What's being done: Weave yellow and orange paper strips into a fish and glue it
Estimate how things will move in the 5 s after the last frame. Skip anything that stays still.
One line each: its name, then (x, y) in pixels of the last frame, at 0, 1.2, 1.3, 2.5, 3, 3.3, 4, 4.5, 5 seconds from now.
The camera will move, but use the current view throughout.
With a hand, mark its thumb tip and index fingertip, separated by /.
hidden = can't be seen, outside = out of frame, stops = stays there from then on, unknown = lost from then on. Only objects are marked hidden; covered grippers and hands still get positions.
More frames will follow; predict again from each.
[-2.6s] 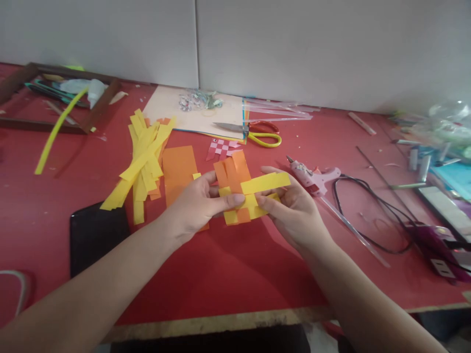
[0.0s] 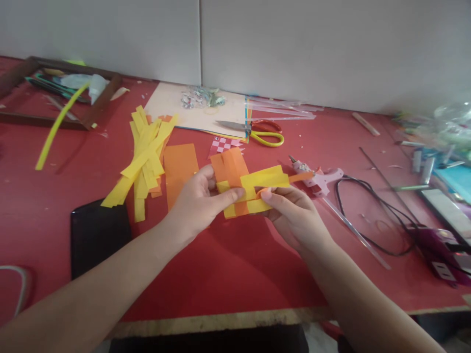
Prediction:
woven yellow and orange paper strips: (244, 189) (245, 192) (244, 192) (245, 195) (244, 193) (246, 196) (249, 207) (247, 187) (248, 184)
left hand: (250, 191)/(239, 173) (253, 195)/(242, 177) (252, 197)/(242, 178) (254, 196)/(241, 179) (254, 195)/(242, 177) (254, 196)/(246, 178) (259, 218)/(249, 190) (246, 182)/(237, 176) (253, 191)/(241, 171)
right hand: (262, 190)/(262, 193) (264, 191)/(267, 189) (266, 190)/(270, 190) (261, 196)/(261, 193) (260, 195)/(263, 198) (256, 197)/(252, 189) (255, 194)/(254, 191) (265, 183)/(276, 186) (266, 183)/(281, 179)

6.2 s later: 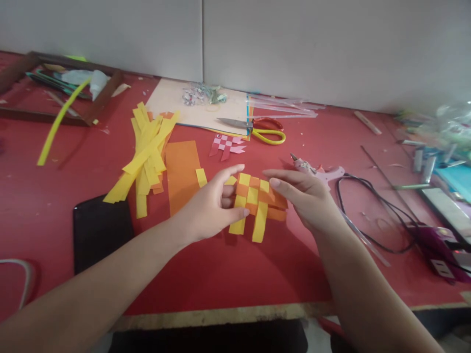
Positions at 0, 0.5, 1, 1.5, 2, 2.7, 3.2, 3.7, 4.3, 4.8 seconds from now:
woven yellow and orange paper strips: (255, 201) (256, 205) (250, 209) (242, 186) (243, 186) (244, 188) (249, 206) (248, 223) (249, 218) (248, 217)
left hand: (250, 210)/(243, 167) (253, 214)/(245, 172) (253, 201)/(251, 186) (238, 175)/(235, 164) (237, 179)/(234, 163) (246, 193)/(232, 162) (241, 192)/(240, 184) (229, 197)/(239, 189) (237, 237)/(248, 204) (238, 231)/(237, 213)
right hand: (267, 179)/(262, 174) (260, 188)/(259, 187) (254, 195)/(254, 188) (259, 193)/(259, 179) (260, 188)/(262, 175) (272, 181)/(270, 168) (257, 193)/(256, 184) (259, 190)/(256, 176) (249, 238)/(241, 199) (249, 236)/(239, 211)

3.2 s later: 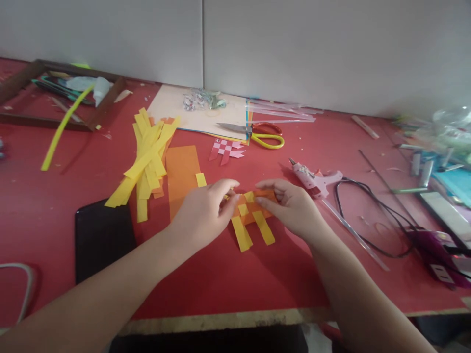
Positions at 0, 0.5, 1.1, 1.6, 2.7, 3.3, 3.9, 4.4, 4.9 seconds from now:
woven yellow and orange paper strips: (248, 211) (247, 227) (248, 223) (247, 221) (247, 217) (248, 218) (246, 215) (245, 212) (244, 211)
left hand: (240, 197)/(239, 188) (228, 201)/(238, 194) (236, 241)/(247, 208) (238, 235)/(236, 218) (236, 237)/(235, 232) (240, 236)/(237, 215) (246, 240)/(245, 231) (240, 233)/(246, 233) (242, 230)/(242, 232)
right hand: (256, 197)/(255, 188) (258, 195)/(256, 181) (249, 242)/(241, 203) (248, 240)/(239, 216) (256, 237)/(254, 225) (251, 241)/(247, 209) (255, 228)/(248, 211) (257, 217)/(251, 216) (258, 228)/(251, 226)

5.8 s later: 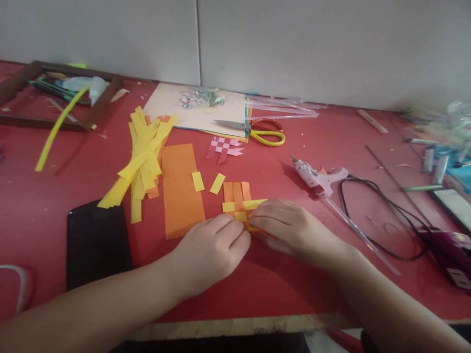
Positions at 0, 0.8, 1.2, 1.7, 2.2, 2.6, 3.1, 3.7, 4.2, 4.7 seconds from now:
left hand: (241, 236)/(243, 237) (244, 239)/(250, 230) (242, 238)/(249, 229) (242, 226)/(249, 228) (237, 222)/(238, 202) (238, 222)/(240, 203) (237, 222)/(246, 214) stops
right hand: (261, 228)/(249, 228) (261, 224)/(251, 221) (262, 222)/(250, 221) (254, 210)/(248, 205) (251, 210)/(249, 204) (252, 210)/(250, 204) (259, 202)/(259, 201) (260, 203)/(261, 205) (261, 201)/(258, 199) (263, 202)/(258, 196)

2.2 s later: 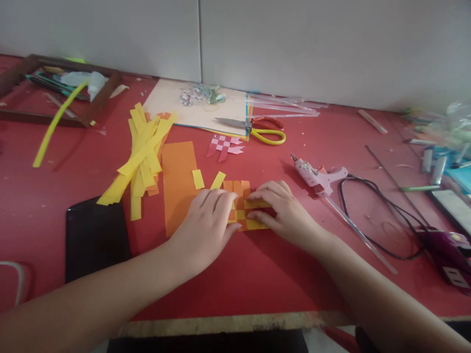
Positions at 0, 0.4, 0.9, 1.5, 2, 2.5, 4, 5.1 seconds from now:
woven yellow and orange paper strips: (242, 210) (243, 209) (243, 209) (242, 208) (242, 208) (242, 208) (244, 209) (252, 209)
pink hot glue gun: (316, 176) (316, 176) (316, 176) (316, 176) (316, 176) (316, 176) (316, 176) (354, 146)
left hand: (237, 220)/(238, 200) (237, 221)/(240, 202) (237, 220)/(246, 212) (236, 220)/(246, 213) (235, 221)/(244, 215) (234, 221)/(246, 214) (236, 222)/(237, 226) (248, 207)/(249, 200)
right hand: (251, 209)/(249, 203) (252, 208)/(250, 203) (259, 200)/(259, 200) (259, 202)/(260, 204) (261, 200)/(258, 197) (263, 200)/(258, 195) (252, 217)/(249, 217) (329, 167)/(324, 154)

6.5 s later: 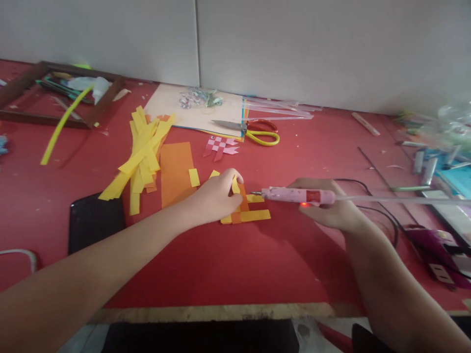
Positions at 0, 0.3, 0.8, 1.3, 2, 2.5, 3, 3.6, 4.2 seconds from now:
pink hot glue gun: (296, 196) (289, 202) (287, 203) (278, 215) (290, 213) (296, 201) (296, 187) (301, 184) (301, 180)
left hand: (236, 197)/(240, 186) (236, 193)/(240, 189) (235, 193)/(240, 189) (234, 193)/(239, 184) (235, 193)/(239, 184) (236, 193)/(239, 184) (236, 205)/(239, 183) (243, 212)/(245, 206) (251, 223)/(247, 205)
right hand: (294, 204)/(287, 201) (286, 204)/(279, 200) (284, 206)/(282, 206) (278, 214)/(270, 209) (289, 212)/(281, 206) (293, 205)/(287, 199) (318, 188)/(297, 181) (327, 179)/(302, 172) (268, 210)/(251, 204)

